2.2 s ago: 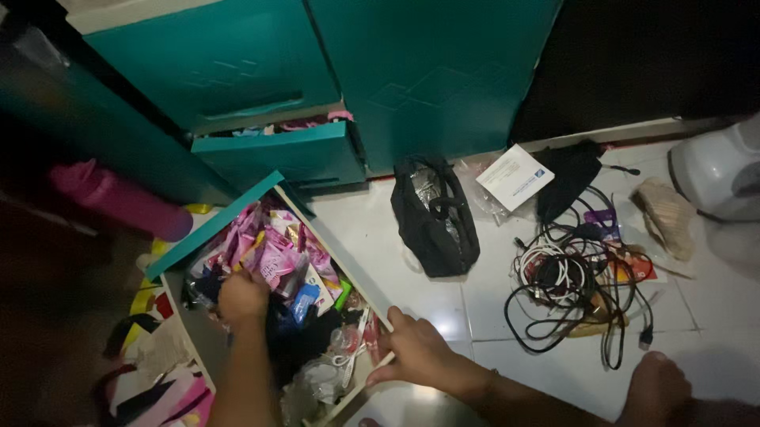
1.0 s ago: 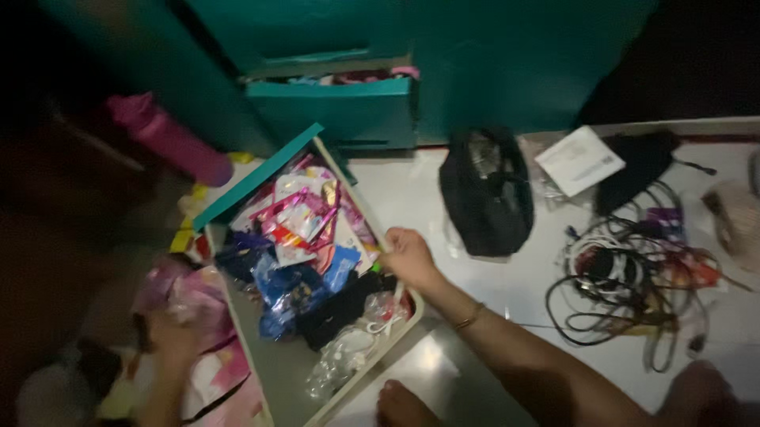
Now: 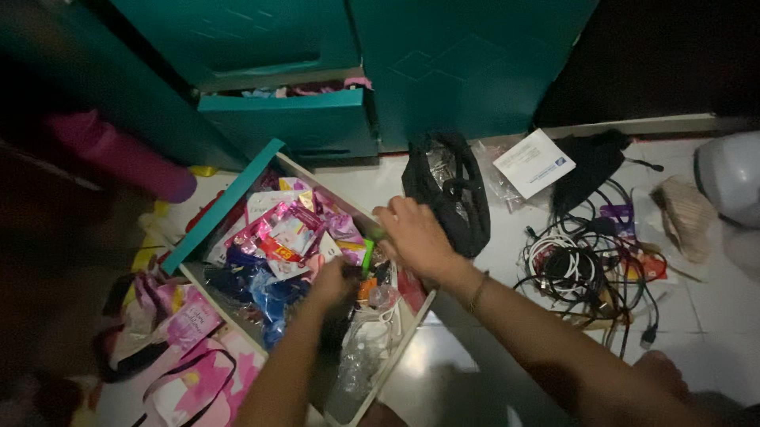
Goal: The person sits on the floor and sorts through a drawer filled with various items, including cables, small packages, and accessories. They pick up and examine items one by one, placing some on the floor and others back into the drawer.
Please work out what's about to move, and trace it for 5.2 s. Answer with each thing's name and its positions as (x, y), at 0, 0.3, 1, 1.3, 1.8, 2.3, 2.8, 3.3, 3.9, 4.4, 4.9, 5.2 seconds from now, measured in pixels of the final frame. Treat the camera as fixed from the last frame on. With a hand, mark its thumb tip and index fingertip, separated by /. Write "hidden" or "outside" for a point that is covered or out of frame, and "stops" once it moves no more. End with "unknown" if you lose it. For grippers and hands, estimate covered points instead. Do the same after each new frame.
flat black pouch: (338, 311) (252, 303) hidden hidden hidden hidden hidden hidden hidden hidden hidden hidden
bunch of pink and blue wrappers: (279, 249) (279, 249) (277, 245) (284, 239) (276, 243) outside (127, 366) stops
toothpaste tube and blue packet: hidden hidden hidden hidden hidden hidden (286, 275) (286, 275) (267, 274) (263, 274) (91, 294) (158, 339)
orange packet: hidden hidden hidden hidden hidden (344, 283) (344, 283) (344, 283) (344, 283) (344, 283) (332, 277) (328, 275)
left hand: (355, 279)/(348, 270) (247, 269)/(237, 273) (266, 238)/(220, 231) (279, 239)/(235, 238) (279, 247)/(259, 252) outside (87, 354)/(29, 340) (350, 290)/(365, 283) (316, 295)/(328, 284) (297, 302)/(319, 281) (116, 320)/(134, 281) (140, 347)/(146, 322)
right hand: (386, 246)/(382, 219) (373, 267)/(373, 242) (344, 244)/(345, 241) (332, 257)/(354, 238) (308, 237)/(300, 238) outside/(25, 322) (160, 320)/(170, 317) (400, 222)/(410, 198) (393, 231)/(402, 228) (341, 249)/(340, 244) (350, 299)/(350, 295) (332, 286)/(332, 279)

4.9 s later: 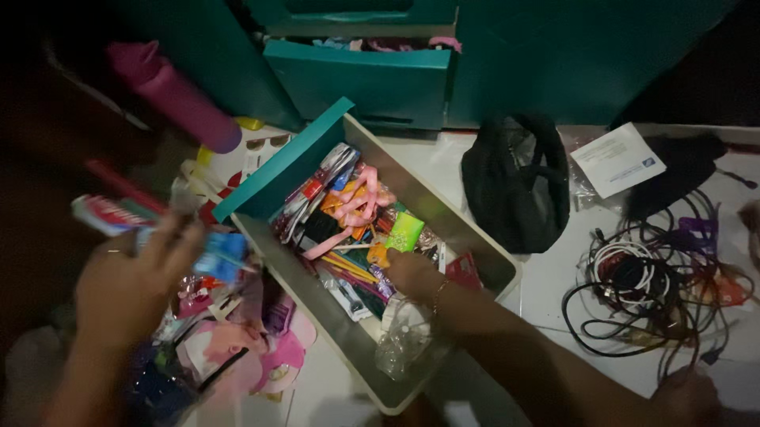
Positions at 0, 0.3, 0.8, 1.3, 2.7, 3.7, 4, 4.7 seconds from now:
toothpaste tube and blue packet: (160, 235) (201, 285) (208, 327) stops
white charger with clear plastic bag: (404, 332) (404, 332) (404, 332) (424, 325) (254, 296) stops
red envelope: (463, 273) (463, 273) (463, 273) (463, 273) (463, 273) (463, 273) (463, 273) (260, 258)
white plastic stick: hidden hidden hidden hidden hidden (451, 232) (475, 225) (475, 225)
left hand: (176, 263)/(198, 227) (183, 291)/(191, 267) (241, 268)/(234, 267) (408, 339)/(415, 308) (336, 234)/(331, 205) (301, 248)/(310, 236) (356, 248)/(360, 229) (261, 254)/(256, 248)
right hand: (391, 278)/(391, 273) (379, 263)/(379, 256) (390, 258)/(375, 231) (443, 246)/(440, 242) (479, 237)/(482, 216) (477, 237)/(482, 226) (482, 236)/(481, 221) (486, 232)/(483, 223)

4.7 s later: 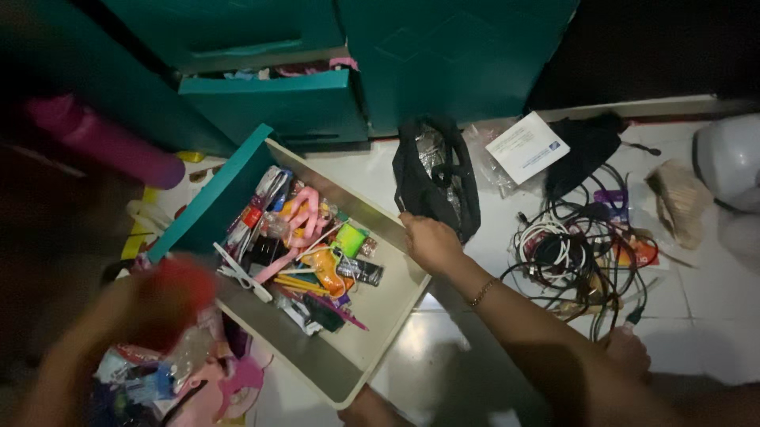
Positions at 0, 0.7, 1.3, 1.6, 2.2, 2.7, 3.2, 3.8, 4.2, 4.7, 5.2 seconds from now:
beige drawer with teal front: (294, 261) (288, 255) (295, 253) (296, 257) (290, 258) (284, 267) (256, 268) (244, 262) (239, 257) (238, 251) (248, 268)
red envelope: (176, 297) (97, 358) stops
lime green packet: (349, 240) (349, 240) (349, 240) (349, 240) (387, 290) (374, 311) (304, 316) stops
orange packet: (325, 270) (325, 270) (325, 270) (325, 270) (325, 270) (325, 270) (325, 270) (188, 228) (215, 255) stops
left hand: (194, 290)/(191, 284) (366, 272)/(375, 256) (231, 270)/(220, 253) (245, 274)/(241, 263) (379, 302)/(369, 263) (364, 308)/(370, 289) (285, 274)/(286, 248) (231, 242)/(237, 228) (279, 278)/(278, 255) (273, 268)/(269, 261) (255, 239)/(252, 232)
right hand: (407, 234)/(405, 226) (406, 231)/(399, 219) (407, 229)/(405, 224) (407, 230)/(403, 224) (403, 235)/(402, 224) (396, 240)/(397, 227) (354, 288)/(358, 271) (348, 291)/(346, 272) (346, 293)/(344, 274) (343, 291)/(341, 271) (337, 292)/(344, 270)

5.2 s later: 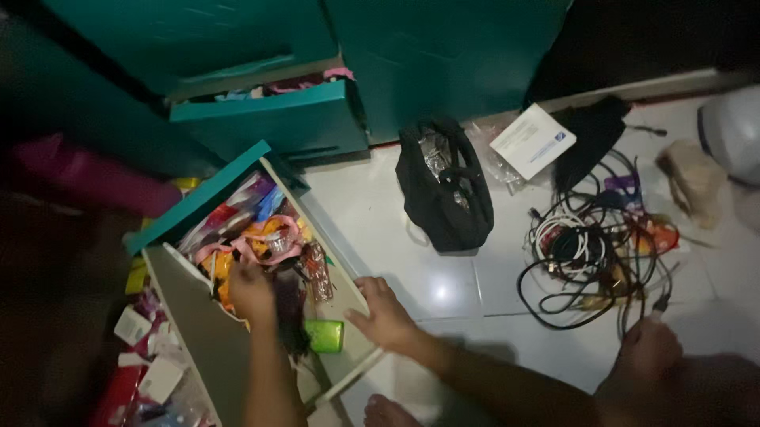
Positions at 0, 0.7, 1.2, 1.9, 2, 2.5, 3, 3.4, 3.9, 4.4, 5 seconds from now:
beige drawer with teal front: (259, 297) (260, 301) (260, 301) (260, 301) (260, 301) (260, 301) (260, 301) (260, 301) (260, 301) (287, 297) (296, 297)
orange packet: (221, 278) (221, 278) (221, 278) (221, 278) (221, 278) (297, 328) (306, 370) stops
short black cable: (264, 285) (415, 222) (507, 205) (509, 269) (501, 274) (504, 285) stops
left hand: (263, 262)/(259, 255) (406, 238)/(399, 230) (373, 257)/(375, 251) (293, 313)/(237, 310) (307, 314)/(265, 299) (312, 288)/(271, 282) (353, 320)/(333, 294) (262, 298)/(254, 288) (346, 303)/(343, 271) (356, 347)/(345, 333) (356, 268)/(352, 273)
right hand: (353, 310)/(358, 285) (447, 203)/(436, 199) (524, 200)/(513, 200) (519, 244)/(536, 213) (510, 250)/(523, 218) (504, 256)/(508, 234) (490, 256)/(494, 240) (498, 249)/(494, 235) (411, 281)/(410, 247) (384, 278)/(384, 260) (395, 292)/(398, 269)

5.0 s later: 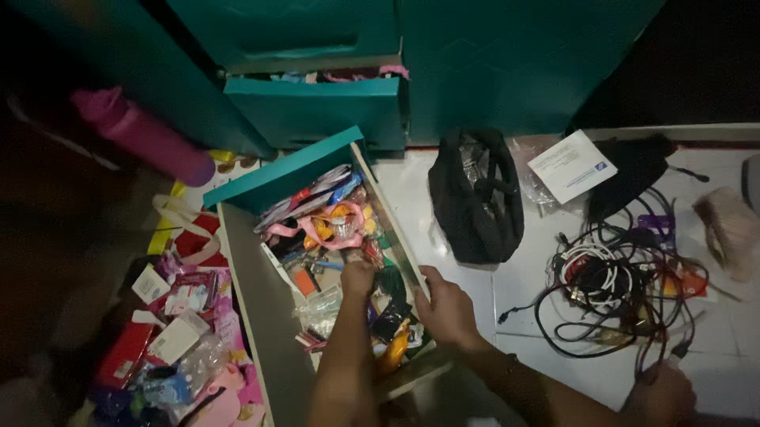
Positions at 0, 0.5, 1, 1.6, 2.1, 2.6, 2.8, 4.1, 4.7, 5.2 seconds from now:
thin dark cord: hidden hidden (374, 258) (452, 262) (513, 226) (564, 247) (563, 249) (679, 200) hidden hidden
long pink and white sachets: (303, 198) (303, 198) (303, 198) (303, 198) (303, 198) (303, 198) (303, 198) (303, 198) (298, 199) (319, 301)
left hand: (374, 263)/(369, 267) (361, 273)/(360, 254) (374, 257)/(377, 258) (436, 250)/(436, 250) (479, 232)/(480, 234) (546, 262)/(540, 257) (540, 263)/(539, 263) (379, 249)/(355, 229) (333, 225)/(317, 180) (355, 312)/(354, 297)
right hand: (416, 291)/(422, 269) (410, 289)/(413, 268) (417, 278)/(426, 254) (469, 271)/(454, 270) (531, 238)/(530, 229) (583, 233)/(571, 223) (573, 235)/(558, 223) (656, 195)/(669, 187) (365, 258)/(360, 239) (385, 278)/(370, 249)

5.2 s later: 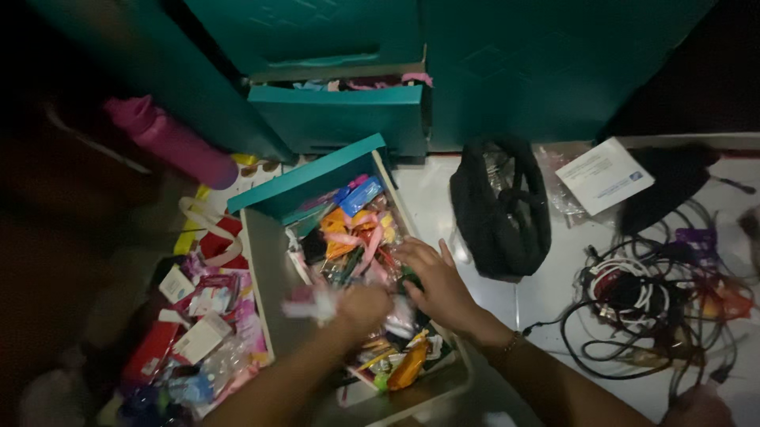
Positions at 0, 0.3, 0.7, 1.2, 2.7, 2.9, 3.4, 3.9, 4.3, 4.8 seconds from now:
long pink and white sachets: (344, 308) (356, 311) (359, 296) (379, 311) stops
small coiled white cable: hidden hidden hidden hidden (543, 250) (544, 248) (549, 238) (596, 243) (565, 245) (585, 247)
pink ribbon strap: (362, 243) (362, 243) (362, 243) (362, 243) (362, 243) (362, 243) (362, 243) (332, 238) (321, 245) (326, 261)
left hand: (376, 319)/(375, 303) (385, 304)/(383, 287) (402, 301)/(389, 277) (402, 282)/(394, 267) (569, 266)/(539, 211) (569, 273)/(543, 199) (543, 252)/(538, 238) (385, 232)/(388, 214) (356, 265)/(355, 252) (350, 323)/(354, 313)
right hand: (409, 287)/(395, 257) (412, 288)/(398, 258) (415, 281)/(398, 256) (424, 281)/(397, 255) (548, 239)/(527, 226) (550, 259)/(539, 240) (564, 253)/(561, 238) (594, 253)/(596, 240) (576, 263)/(572, 247) (585, 254)/(585, 245)

